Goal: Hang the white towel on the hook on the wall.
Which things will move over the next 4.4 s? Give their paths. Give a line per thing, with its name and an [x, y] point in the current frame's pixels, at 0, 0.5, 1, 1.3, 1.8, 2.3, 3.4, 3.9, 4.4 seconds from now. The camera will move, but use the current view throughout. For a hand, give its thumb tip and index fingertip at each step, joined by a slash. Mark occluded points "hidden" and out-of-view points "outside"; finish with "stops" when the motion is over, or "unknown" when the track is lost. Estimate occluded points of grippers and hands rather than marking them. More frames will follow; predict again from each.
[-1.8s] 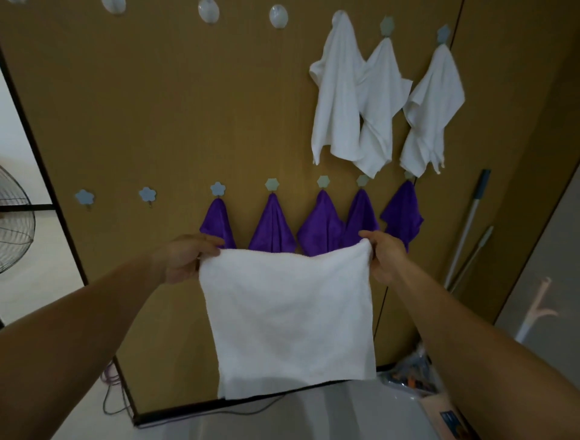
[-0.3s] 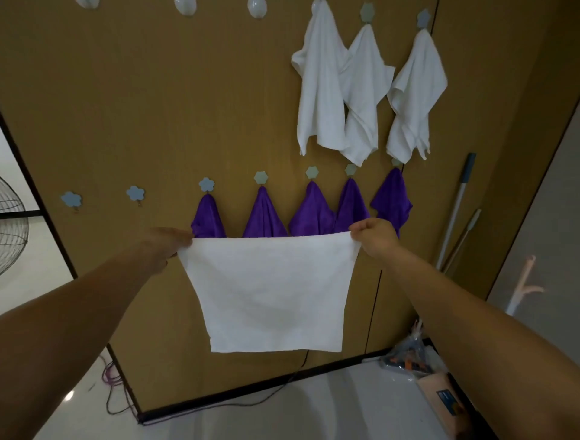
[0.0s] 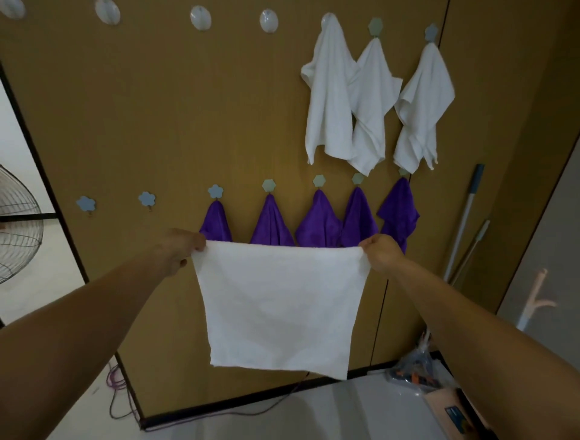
white towel: [281, 307] [281, 309] [280, 286] [303, 271] [321, 278] [287, 220] [275, 100] [278, 106] [271, 109]
left hand: [203, 249]/[205, 243] [201, 240]/[199, 245] [193, 213]/[195, 217] [212, 201]/[228, 194] [293, 218]/[283, 217] [257, 155]/[252, 167] outside/[249, 9] [263, 29]/[259, 37] [268, 37]/[265, 39]
right hand: [365, 248]/[362, 257] [359, 235]/[350, 235] [349, 241]/[356, 236] [364, 207]/[375, 206] [336, 212]/[329, 194] [301, 150]/[303, 158] [278, 3]/[283, 15] [277, 30]/[283, 35] [278, 40]/[277, 50]

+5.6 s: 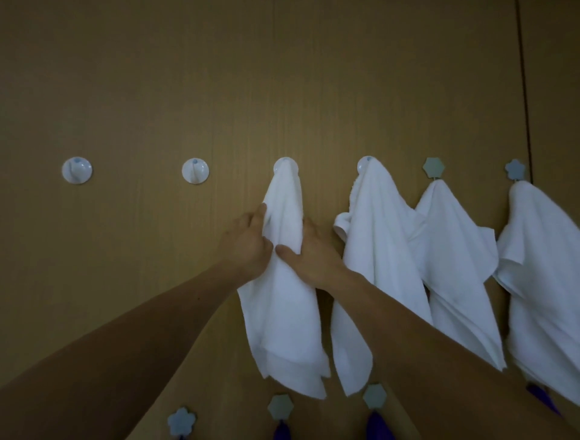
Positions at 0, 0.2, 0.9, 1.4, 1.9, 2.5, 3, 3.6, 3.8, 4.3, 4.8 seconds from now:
white towel: [285, 286] [282, 277] [281, 265] stops
left hand: [267, 236]/[260, 204] [266, 249]/[257, 210] unknown
right hand: [276, 245]/[299, 220] [282, 259]/[317, 225] unknown

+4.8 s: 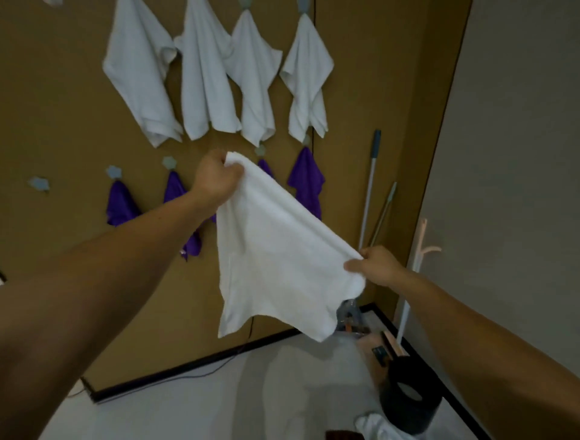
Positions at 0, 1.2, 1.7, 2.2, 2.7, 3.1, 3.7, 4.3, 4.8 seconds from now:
white towel: [279, 254] [176, 300] [179, 307] [144, 305] [138, 284] [139, 265] [97, 258] [28, 238] [37, 177]
left hand: [236, 163]/[232, 158] [54, 247]/[64, 243] [64, 259]/[80, 260] [58, 233]/[76, 238] [59, 240]/[61, 243] [49, 213]/[42, 228] [9, 182]/[8, 188] [5, 165]/[1, 176] outside/[1, 103]
right hand: [344, 266]/[350, 268] [238, 236]/[238, 225] [246, 226]/[250, 205] [217, 243]/[214, 247] [219, 200]/[215, 209] [184, 182]/[213, 207] [149, 174]/[142, 167] [42, 159]/[61, 156] [37, 95]/[57, 101]

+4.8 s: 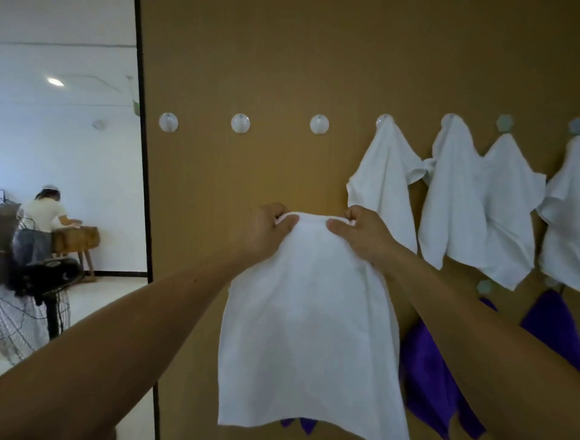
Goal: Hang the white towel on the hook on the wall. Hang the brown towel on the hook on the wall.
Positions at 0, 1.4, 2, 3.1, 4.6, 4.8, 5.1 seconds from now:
white towel: [311, 327] [320, 206] [314, 207] stops
left hand: [293, 214]/[286, 225] [316, 132]/[310, 143] [317, 149]/[320, 147] [356, 285]/[342, 274] outside outside outside
right hand: [326, 219]/[336, 225] [328, 133]/[333, 145] [322, 148]/[325, 150] [366, 291]/[372, 293] outside outside outside

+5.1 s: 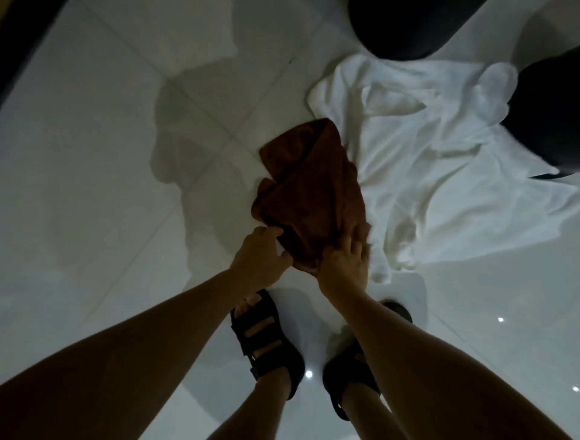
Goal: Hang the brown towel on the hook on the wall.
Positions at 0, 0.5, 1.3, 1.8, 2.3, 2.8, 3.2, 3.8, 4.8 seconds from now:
brown towel: [311, 192] [307, 201] [302, 212] hidden hidden hidden hidden hidden hidden
left hand: [291, 251]/[279, 226] [276, 236]/[263, 211] [279, 257]/[263, 231] unknown
right hand: [313, 265]/[325, 248] [331, 229]/[357, 209] [325, 236]/[337, 223] unknown

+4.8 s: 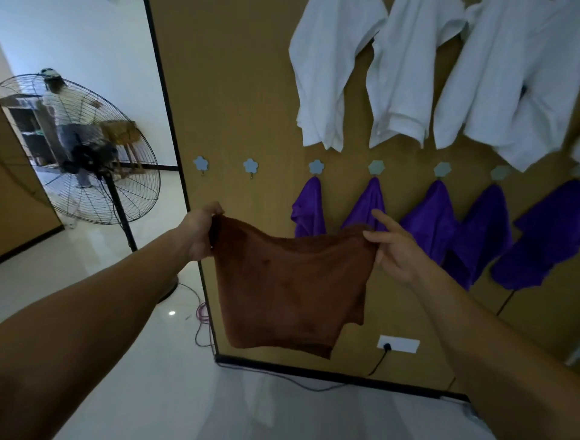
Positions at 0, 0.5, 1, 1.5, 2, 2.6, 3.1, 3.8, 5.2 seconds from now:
brown towel: [292, 289] [276, 268] [277, 255] [279, 259] [271, 259] [243, 254] [232, 246] [251, 230] [245, 215]
left hand: [224, 214]/[225, 220] [210, 216]/[214, 200] [206, 198]/[208, 196] [206, 210]/[209, 197] [204, 213]/[204, 212] [178, 207]/[174, 195] [168, 199]/[165, 200] [222, 177]/[222, 182] [249, 183]/[240, 189]
right hand: [363, 236]/[371, 213] [352, 222]/[350, 224] [347, 200]/[348, 197] [353, 207]/[353, 197] [345, 208]/[338, 210] [311, 214]/[317, 201] [299, 208]/[304, 207] [266, 188]/[276, 189] [256, 179]/[262, 185]

